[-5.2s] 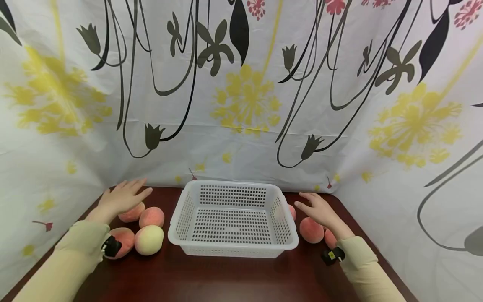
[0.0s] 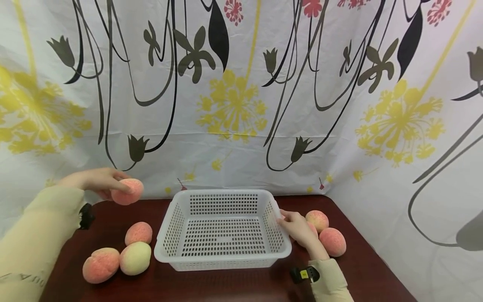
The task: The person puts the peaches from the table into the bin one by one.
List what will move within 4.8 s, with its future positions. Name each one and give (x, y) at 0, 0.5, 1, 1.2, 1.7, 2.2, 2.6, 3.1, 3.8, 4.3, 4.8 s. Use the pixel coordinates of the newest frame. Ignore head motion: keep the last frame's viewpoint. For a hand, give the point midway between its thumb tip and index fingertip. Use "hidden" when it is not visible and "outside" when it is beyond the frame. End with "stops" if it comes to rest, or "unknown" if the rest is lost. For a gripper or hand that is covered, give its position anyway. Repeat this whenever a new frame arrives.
pink and yellow peach: hidden (153, 186) (180, 187) (190, 188) (209, 192) (225, 199) (238, 206) (249, 213) (254, 213) stops

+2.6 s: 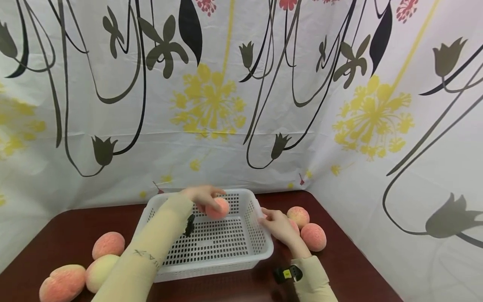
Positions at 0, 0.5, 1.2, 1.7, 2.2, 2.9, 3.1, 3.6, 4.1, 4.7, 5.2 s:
pink and yellow peach: (217, 208) (230, 215) (235, 214) (235, 214) (236, 215) (236, 215) (237, 217) (237, 218) (237, 215) stops
left hand: (228, 201) (239, 211) (245, 212) (245, 212) (243, 214) (244, 213) (244, 214) (242, 217) (243, 215) (242, 212) (219, 196)

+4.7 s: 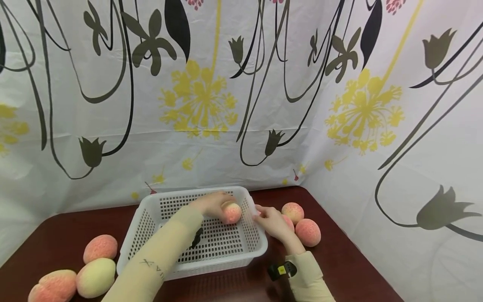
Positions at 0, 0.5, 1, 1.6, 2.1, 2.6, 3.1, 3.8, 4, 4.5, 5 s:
pink peach: (100, 250) (100, 250) (100, 250) (100, 250) (97, 251) (97, 251) (98, 250) (99, 248) (99, 247) (99, 241) (92, 223)
left hand: (236, 211) (212, 195) (146, 195) (114, 233) (116, 236) (117, 239) (116, 240) (116, 243) (116, 241) (116, 237) (109, 218)

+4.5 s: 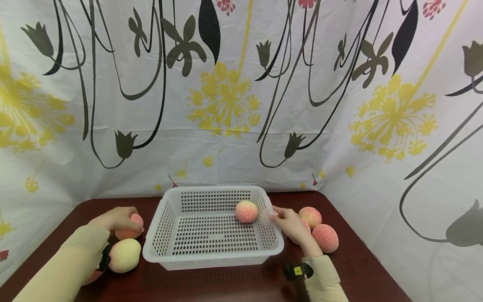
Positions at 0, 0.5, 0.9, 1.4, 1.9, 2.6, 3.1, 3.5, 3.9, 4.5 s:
pink peach: (129, 226) (124, 209) (124, 198) (139, 190) (168, 185) (201, 194) (216, 203) (222, 206) (226, 209) (227, 211)
left hand: (143, 224) (138, 206) (140, 196) (160, 184) (183, 184) (215, 193) (229, 203) (234, 207) (237, 209) (239, 211)

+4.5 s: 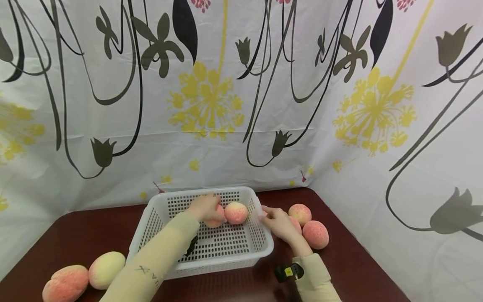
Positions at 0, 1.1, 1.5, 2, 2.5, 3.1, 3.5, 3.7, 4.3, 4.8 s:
left hand: (227, 214) (220, 215) (220, 214) (184, 189) (109, 216) (104, 255) (108, 266) (112, 267) (118, 266) (118, 267)

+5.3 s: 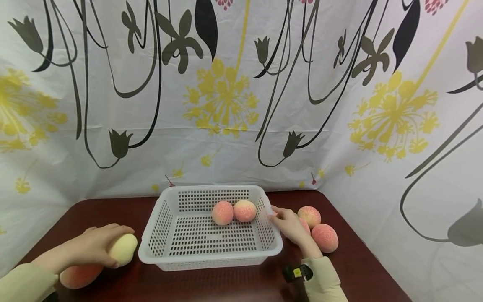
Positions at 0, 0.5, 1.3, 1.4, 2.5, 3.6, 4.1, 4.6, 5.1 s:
pale yellow peach: (122, 249) (114, 234) (103, 219) (102, 219) (149, 187) (177, 192) (181, 196) (190, 199) (196, 203)
left hand: (131, 251) (124, 235) (113, 218) (113, 216) (158, 187) (183, 194) (188, 196) (196, 199) (203, 203)

